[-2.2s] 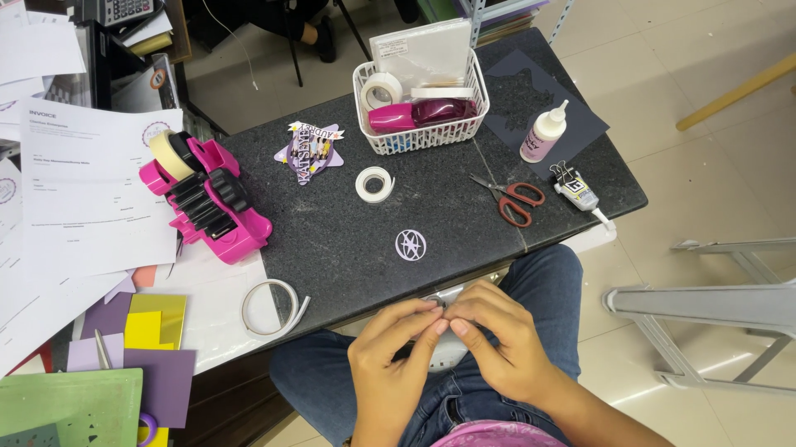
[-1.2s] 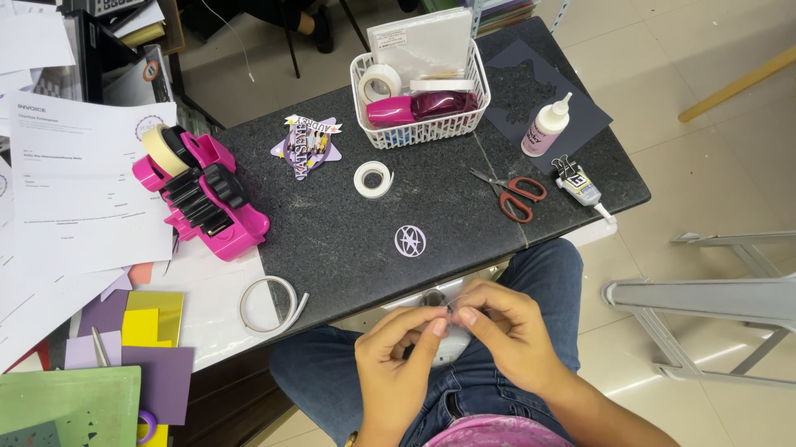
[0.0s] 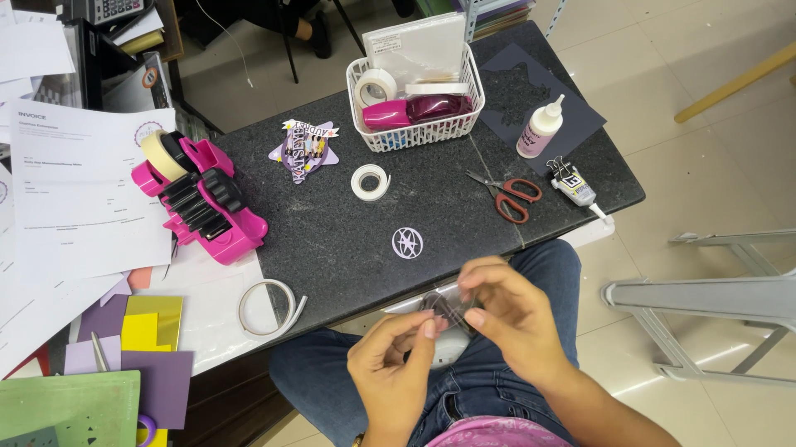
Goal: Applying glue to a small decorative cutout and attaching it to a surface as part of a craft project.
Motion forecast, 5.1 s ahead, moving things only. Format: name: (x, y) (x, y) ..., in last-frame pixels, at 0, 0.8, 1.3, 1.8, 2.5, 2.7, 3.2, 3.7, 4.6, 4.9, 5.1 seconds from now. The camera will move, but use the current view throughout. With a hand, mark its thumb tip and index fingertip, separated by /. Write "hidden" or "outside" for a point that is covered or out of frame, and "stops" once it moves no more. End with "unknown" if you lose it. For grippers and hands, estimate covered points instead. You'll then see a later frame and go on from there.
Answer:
left hand: (433, 321)/(433, 315) (440, 324)/(433, 304) (445, 325)/(450, 312) (439, 319)/(443, 309) (442, 319)/(446, 309) (441, 319)/(446, 312) (442, 321)/(449, 318) (449, 331)/(434, 305) (457, 327)/(455, 314) (448, 325)/(448, 322) (446, 327)/(436, 308)
right hand: (467, 314)/(466, 296) (451, 318)/(453, 285) (457, 316)/(450, 284) (454, 311)/(458, 280) (455, 307)/(464, 287) (454, 307)/(464, 289) (456, 313)/(468, 296) (469, 318)/(467, 311) (459, 312)/(456, 322) (459, 307)/(457, 318) (456, 308)/(449, 311)

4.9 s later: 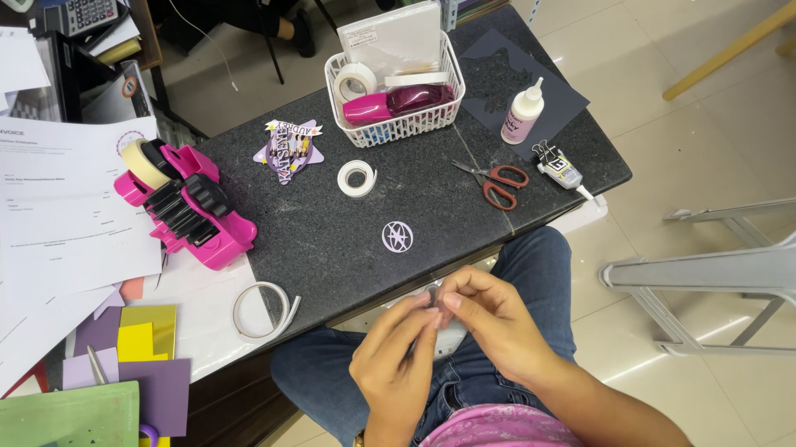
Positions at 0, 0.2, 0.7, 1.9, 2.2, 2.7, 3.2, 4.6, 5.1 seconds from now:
left hand: (434, 315)/(434, 312) (433, 317)/(422, 299) (434, 316)/(431, 305) (422, 313)/(422, 303) (395, 317)/(410, 320) (440, 325)/(436, 311) (442, 321)/(431, 310) (434, 321)/(441, 309) (427, 320)/(429, 312)
right hand: (446, 296)/(444, 307) (443, 297)/(436, 301) (438, 304)/(436, 309) (436, 316)/(430, 314) (444, 310)/(438, 306) (458, 295)/(453, 304) (447, 314)/(443, 317) stops

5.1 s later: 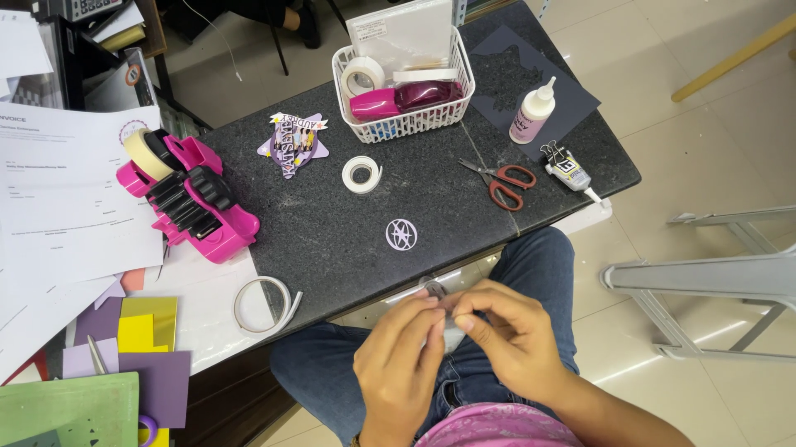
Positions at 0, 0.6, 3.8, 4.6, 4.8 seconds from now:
clear plastic disc: (443, 305) (436, 311) hidden (479, 294) (484, 294)
left hand: (434, 322)/(436, 313) (422, 324)/(418, 326) unknown
right hand: (460, 317)/(455, 320) (459, 324)/(459, 305) (475, 314)/(471, 305) (485, 311)/(487, 301) (486, 309)/(484, 296)

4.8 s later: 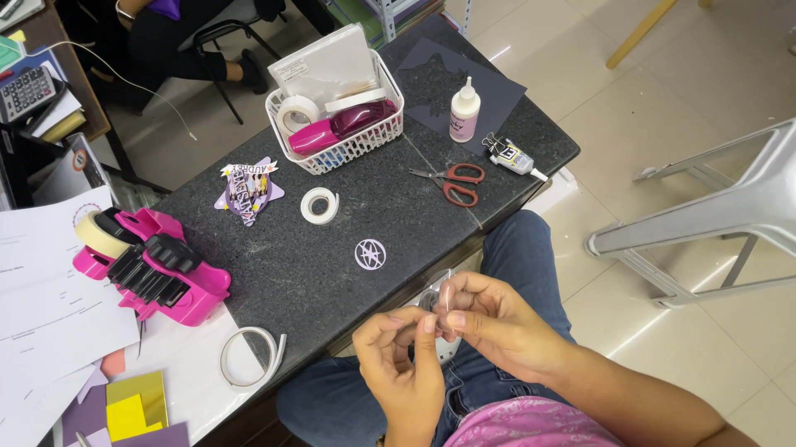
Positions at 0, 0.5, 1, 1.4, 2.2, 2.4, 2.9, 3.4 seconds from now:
clear plastic disc: (442, 305) (440, 295) (434, 313) (434, 325) (429, 328) (430, 285) (406, 259) (400, 268)
round lavender star cutout: (369, 255) (369, 255) (369, 255) (369, 255) (369, 255) (369, 255) (380, 281) (374, 278)
left hand: (429, 321)/(401, 325) (440, 319)/(434, 310) (433, 319)/(434, 312) (433, 338)/(422, 327) (415, 336)/(414, 328) (380, 318)/(381, 301) (389, 299)/(388, 289) (373, 291)/(378, 286)
right hand: (447, 320)/(444, 307) (444, 310)/(443, 296) (446, 331)/(450, 318) (446, 336)/(447, 320) (442, 316)/(439, 314) (447, 285)/(444, 281) (425, 256)/(414, 258) (409, 282)/(402, 251)

